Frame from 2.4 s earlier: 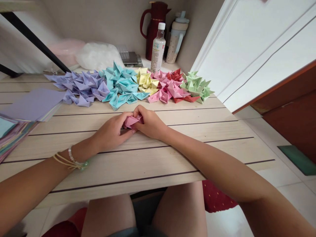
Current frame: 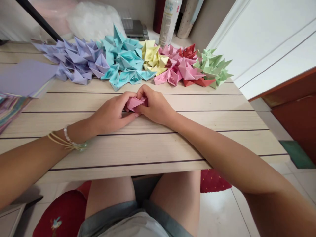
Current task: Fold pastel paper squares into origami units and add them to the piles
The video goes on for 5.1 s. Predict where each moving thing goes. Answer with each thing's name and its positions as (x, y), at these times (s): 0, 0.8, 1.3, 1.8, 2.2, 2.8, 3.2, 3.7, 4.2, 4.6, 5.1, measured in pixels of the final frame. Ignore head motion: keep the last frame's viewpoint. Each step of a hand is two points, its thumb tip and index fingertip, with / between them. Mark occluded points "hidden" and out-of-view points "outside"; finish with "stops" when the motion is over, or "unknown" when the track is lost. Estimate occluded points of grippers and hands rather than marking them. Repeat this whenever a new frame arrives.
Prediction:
pink origami paper boat: (135, 103) (136, 104) (135, 104) (136, 100) (130, 96) (131, 93) (129, 95) (129, 96) (129, 93) (129, 94) (133, 96)
left hand: (139, 114)/(138, 101) (139, 115)/(139, 100) (139, 114)/(139, 100) (134, 98)/(139, 90) (127, 93)/(123, 82) (130, 96)/(125, 89) (125, 89)/(121, 89) (124, 92)/(125, 89) (131, 95)/(129, 90) (127, 90)/(126, 95) (131, 96)/(131, 102)
right hand: (138, 107)/(138, 101) (139, 107)/(139, 101) (138, 106)/(138, 101) (136, 98)/(140, 95) (134, 97)/(132, 90) (136, 92)/(138, 89) (136, 86)/(138, 86) (129, 104)/(130, 91) (129, 99)/(131, 87) (130, 100)/(132, 90) (133, 99)/(130, 94)

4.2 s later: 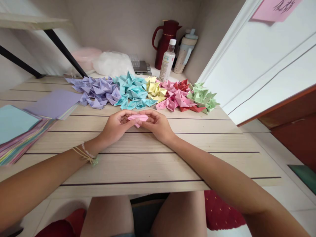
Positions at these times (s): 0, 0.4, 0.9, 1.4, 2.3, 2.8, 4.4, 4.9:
left hand: (140, 121)/(138, 116) (137, 117)/(135, 120) (140, 121)/(139, 125) (143, 128)/(140, 127) (141, 127)/(137, 130) (143, 128)/(139, 130) (142, 126)/(137, 130) (140, 118)/(138, 118)
right hand: (139, 124)/(140, 114) (139, 125)/(140, 116) (141, 123)/(139, 119) (143, 124)/(139, 119) (142, 124)/(140, 121) (144, 125)/(141, 122) (145, 123)/(140, 120) (141, 117)/(139, 116)

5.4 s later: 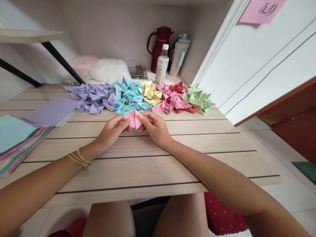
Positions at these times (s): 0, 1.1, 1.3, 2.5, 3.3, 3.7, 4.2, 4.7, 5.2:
pink origami paper boat: (134, 120) (132, 125) (133, 122) (135, 125) (136, 127) (134, 130) (135, 132) (129, 125) (130, 125)
left hand: (131, 120)/(131, 127) (128, 120)/(129, 120) (127, 119)/(128, 119) (131, 122)/(134, 119) (135, 127)/(135, 125) (134, 126)/(135, 128) (133, 126)/(134, 130) (124, 115)/(124, 121) (125, 116)/(125, 121)
right hand: (139, 117)/(137, 118) (137, 122)/(136, 119) (140, 118)/(135, 118) (136, 126)/(135, 121) (135, 123)/(136, 116) (133, 126)/(134, 126) (135, 126)/(135, 127) (133, 127)/(134, 129) (134, 124)/(135, 121)

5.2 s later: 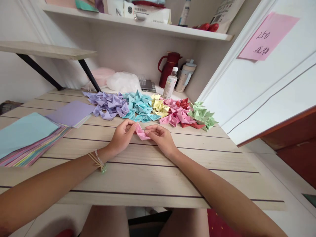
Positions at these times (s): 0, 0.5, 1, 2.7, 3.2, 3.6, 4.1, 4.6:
pink origami paper boat: (142, 133) (142, 138) (143, 138) (142, 131) (144, 129) (145, 133) (171, 113) hidden
light blue paper square: (27, 132) (27, 132) (27, 132) (27, 132) (27, 132) (27, 132) (27, 132) (24, 141)
left hand: (139, 125)/(137, 129) (143, 129)/(140, 132) (143, 130)/(142, 132) (139, 125)/(138, 123) (140, 126)/(136, 125) (141, 129)/(139, 127) (144, 133)/(142, 133) (144, 135)/(146, 134)
right hand: (146, 132)/(146, 130) (142, 139)/(145, 130) (143, 138)/(145, 130) unknown

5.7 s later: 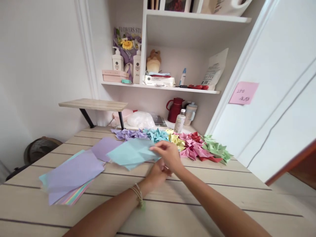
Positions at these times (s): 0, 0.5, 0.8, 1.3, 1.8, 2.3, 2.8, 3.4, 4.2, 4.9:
light blue paper square: (133, 153) (174, 157) (175, 164) (168, 160) (170, 161) (175, 159) (177, 159) (175, 169) stops
left hand: (176, 171)/(173, 168) (171, 162)/(168, 157) (162, 156)/(164, 161) (163, 154)/(159, 149) (169, 158)/(164, 152) (173, 163)/(171, 165) (173, 167)/(168, 171) (176, 170)/(172, 160) (179, 175)/(165, 150) (174, 167)/(174, 161)
right hand: (148, 147)/(151, 150) (186, 157)/(181, 156) (190, 158)/(186, 161) (184, 173)/(174, 165) (177, 172)/(173, 170) (179, 165)/(178, 169) (185, 156)/(183, 163) (178, 166)/(178, 160) (175, 171)/(171, 161) (180, 172)/(171, 156)

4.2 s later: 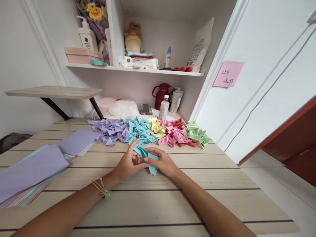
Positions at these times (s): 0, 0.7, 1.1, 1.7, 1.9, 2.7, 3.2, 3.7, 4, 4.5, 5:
light blue paper square: (146, 159) (147, 159) (147, 156) (145, 153) (143, 154) (144, 151) (144, 156) (145, 156) (149, 156) (149, 148) (148, 148)
left hand: (149, 164)/(139, 139) (145, 157)/(147, 150) (143, 153)/(147, 149) (139, 147)/(138, 152) (140, 148)/(139, 148) (143, 153)/(143, 151) (144, 156)/(143, 153) (144, 158)/(146, 148) (148, 162)/(150, 147) (146, 155)/(145, 142) (147, 149)/(146, 144)
right hand: (145, 161)/(144, 150) (153, 161)/(145, 145) (150, 154)/(148, 145) (153, 147)/(151, 153) (150, 152)/(151, 150) (150, 155)/(144, 151) (148, 156)/(144, 150) (151, 153)/(146, 147) (152, 151)/(149, 145) (152, 146)/(150, 145) (150, 148)/(149, 146)

